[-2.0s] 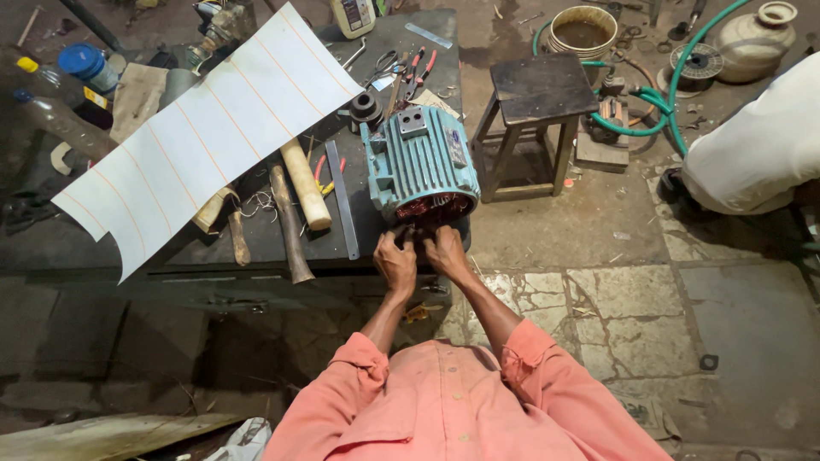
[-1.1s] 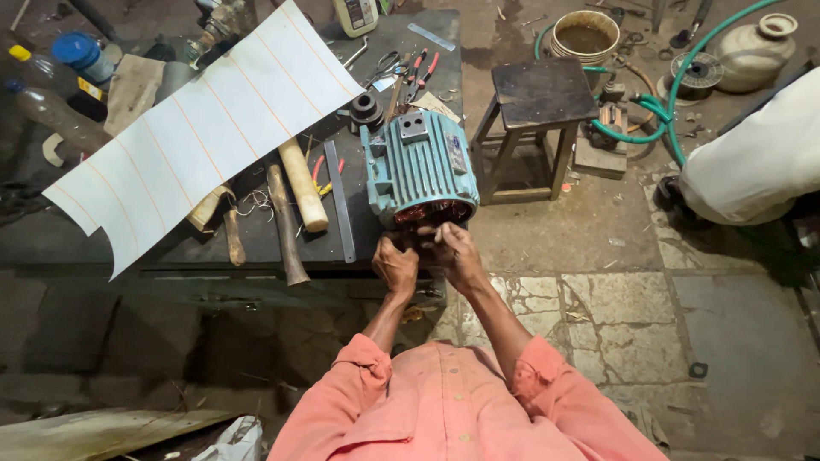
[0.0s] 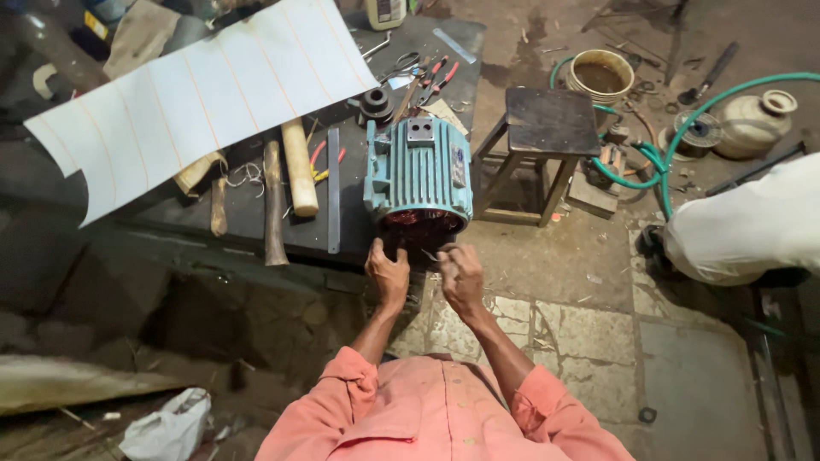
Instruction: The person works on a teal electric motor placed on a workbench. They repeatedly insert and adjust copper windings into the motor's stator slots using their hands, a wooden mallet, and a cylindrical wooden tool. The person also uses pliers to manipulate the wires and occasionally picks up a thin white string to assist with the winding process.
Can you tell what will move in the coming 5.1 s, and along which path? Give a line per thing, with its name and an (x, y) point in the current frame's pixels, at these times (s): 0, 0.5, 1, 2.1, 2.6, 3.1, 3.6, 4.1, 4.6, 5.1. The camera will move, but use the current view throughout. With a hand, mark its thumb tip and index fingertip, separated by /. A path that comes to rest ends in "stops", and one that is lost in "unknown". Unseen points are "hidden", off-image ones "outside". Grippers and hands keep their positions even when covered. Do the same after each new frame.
black scissors: (397, 68) (397, 68) (417, 56) (572, 100) (492, 246) (481, 248) (472, 250) (465, 247) (458, 245) (457, 252)
left hand: (400, 248)/(379, 238) (410, 240)/(395, 254) (412, 256)/(393, 250) (415, 238)/(401, 240) (411, 247)/(399, 244) (423, 247)/(417, 239) (421, 252)/(415, 242) (420, 245)/(415, 238) (420, 245)/(419, 236) (395, 260)/(395, 258)
right hand: (443, 254)/(445, 255) (487, 121)/(487, 117) (425, 53)/(413, 46) (586, 121)/(541, 92) (492, 255)/(481, 253) (479, 257)/(485, 254) (492, 268)/(485, 249) (483, 262)/(489, 258) (477, 257)/(487, 256) (497, 260)/(487, 252)

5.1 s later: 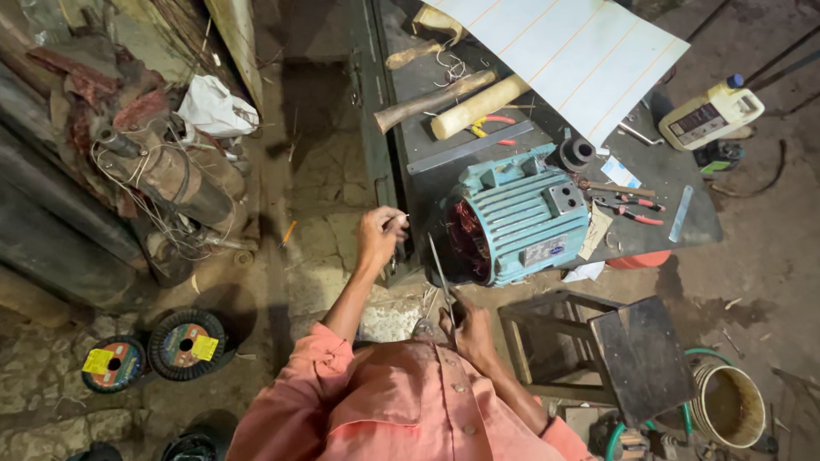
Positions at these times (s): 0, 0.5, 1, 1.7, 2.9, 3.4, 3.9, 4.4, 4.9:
teal electric motor: (519, 218) (519, 218) (512, 214) (479, 201) (535, 215) stops
black scissors: (445, 287) (554, 286) (610, 212) (578, 186) stops
left hand: (403, 217)/(405, 216) (471, 94)/(473, 87) (486, 151)/(471, 128) (483, 214)/(458, 207) (554, 294)/(551, 269) (520, 301)/(512, 295) (525, 275)/(514, 242) (527, 239)/(517, 231) (550, 272)/(533, 273)
right hand: (444, 313)/(448, 301) (535, 291)/(561, 275) (616, 223)/(627, 210) (525, 115)/(495, 129) (547, 271)/(541, 261) (534, 266)/(528, 264) (526, 241)/(523, 247) (532, 249)/(529, 246) (548, 279)/(545, 270)

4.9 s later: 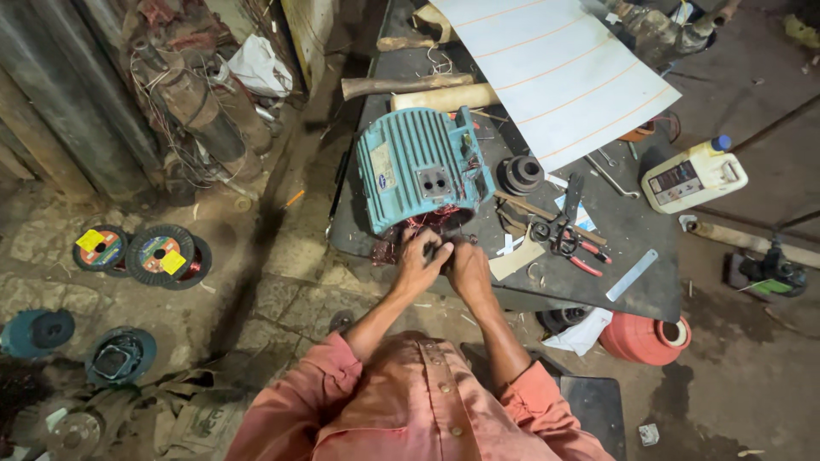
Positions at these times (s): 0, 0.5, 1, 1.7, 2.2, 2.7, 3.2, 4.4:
left hand: (451, 246)/(438, 245) (479, 345)/(472, 324) (435, 227)/(433, 201) (444, 257)/(443, 253) (445, 277)/(455, 270) (433, 212)/(428, 204) (426, 291)/(430, 288) (411, 243)/(417, 212)
right hand: (450, 255)/(451, 246) (443, 243)/(439, 239) (451, 223)/(452, 221) (453, 230)/(453, 221) (441, 245)/(438, 239) (445, 221)/(448, 225) (433, 241)/(440, 241) (443, 215)/(444, 209)

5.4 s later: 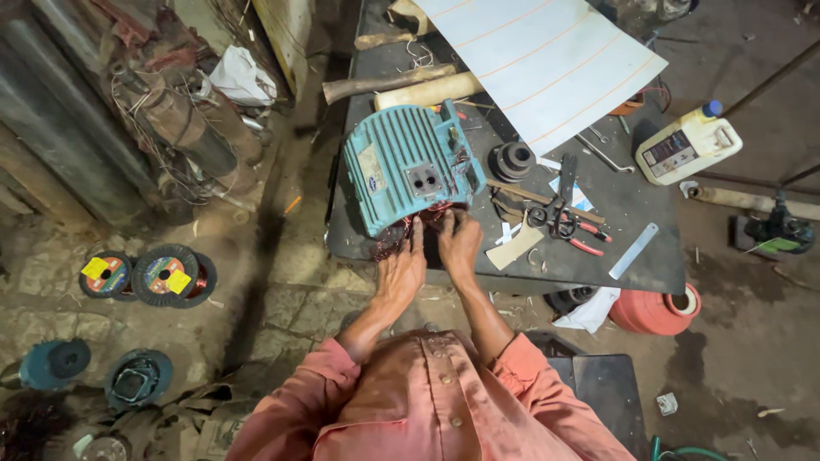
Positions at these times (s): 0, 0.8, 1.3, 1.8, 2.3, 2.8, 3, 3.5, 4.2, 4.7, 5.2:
teal electric motor: (410, 166) (410, 166) (410, 166) (410, 155) (425, 161) (412, 148) (401, 155) (369, 178) (387, 191) (399, 194) (412, 188)
left hand: (415, 256)/(412, 219) (418, 258)/(410, 222) (426, 268)/(417, 229) (428, 284)/(430, 256) (356, 189)/(368, 179) (372, 156)/(380, 144) (357, 173)/(372, 168) (343, 216)/(330, 192) (313, 178)/(315, 167) (336, 179)/(332, 167) (356, 188)/(356, 158)
right hand: (452, 212)/(452, 211) (449, 214)/(447, 214) (454, 221)/(454, 219) (452, 212)/(454, 199) (487, 215)/(472, 214) (483, 222)/(488, 217) (487, 223)/(494, 216) (464, 204)/(470, 195) (467, 204)/(473, 194) (464, 210)/(470, 199) (463, 213)/(471, 201)

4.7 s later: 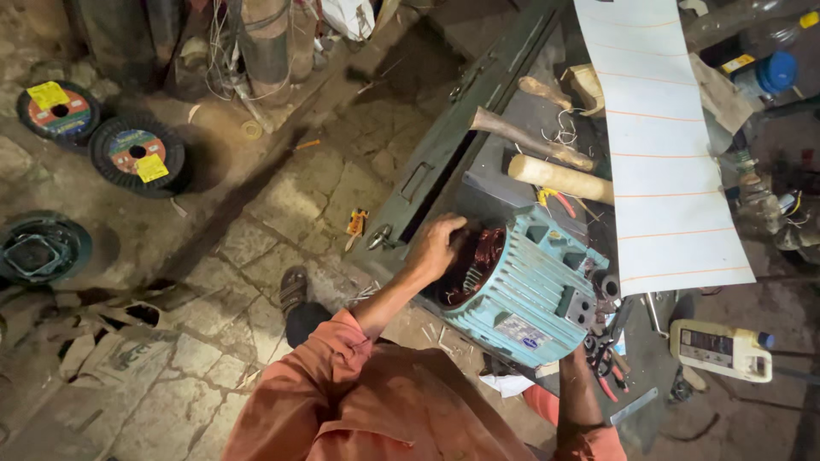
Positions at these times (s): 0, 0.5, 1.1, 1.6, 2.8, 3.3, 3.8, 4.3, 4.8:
teal electric motor: (528, 289) (538, 285) (531, 283) (528, 283) (537, 285) (491, 240) (505, 219) (544, 217) (507, 202)
left hand: (463, 233)/(463, 219) (465, 239)/(481, 212) (459, 231)/(476, 206) (476, 225)/(477, 209) (492, 230)/(485, 212) (455, 210)/(461, 205) (522, 208)/(496, 220) (570, 198)/(553, 183) (529, 320)/(517, 304)
right hand: (542, 296)/(548, 284) (542, 299)/(548, 286) (542, 301)/(550, 287) (538, 303)/(547, 289) (545, 306)/(557, 288) (549, 272)/(550, 257) (550, 301)/(531, 288) (588, 306)/(583, 284) (552, 296)/(546, 278)

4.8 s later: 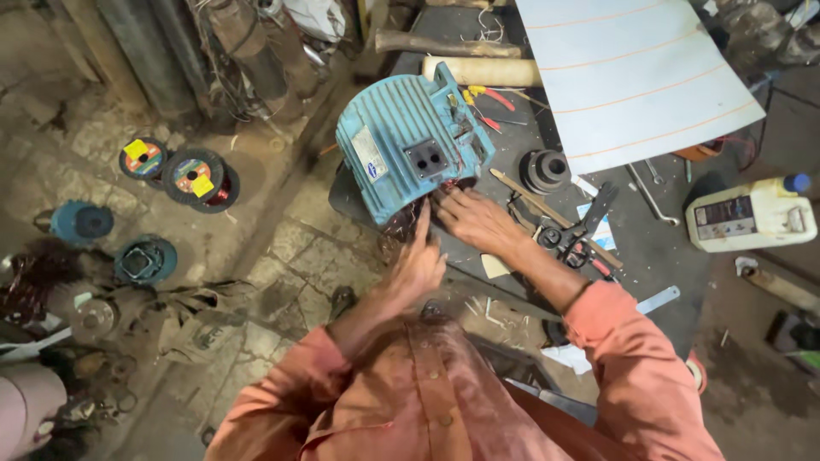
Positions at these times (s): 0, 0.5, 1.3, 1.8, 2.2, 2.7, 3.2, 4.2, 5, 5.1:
thin white string: hidden hidden hidden hidden (436, 227) (438, 231) (435, 232) (429, 234) (413, 242) (412, 244)
left hand: (446, 257)/(435, 244) (433, 253)/(426, 250) (431, 247)/(430, 205) (429, 238)/(429, 202) (432, 272)/(427, 238) (430, 271)/(425, 235) (424, 266)/(427, 233) (423, 279)/(416, 250) (421, 265)/(408, 251) (421, 261)/(413, 248)
right hand: (454, 223)/(442, 206) (450, 208)/(443, 197) (453, 206)/(486, 188) (439, 197)/(472, 186) (457, 222)/(468, 197) (446, 233)/(463, 202) (445, 241)/(438, 213) (444, 226)/(453, 202) (432, 240)/(425, 225) (430, 241)/(423, 225)

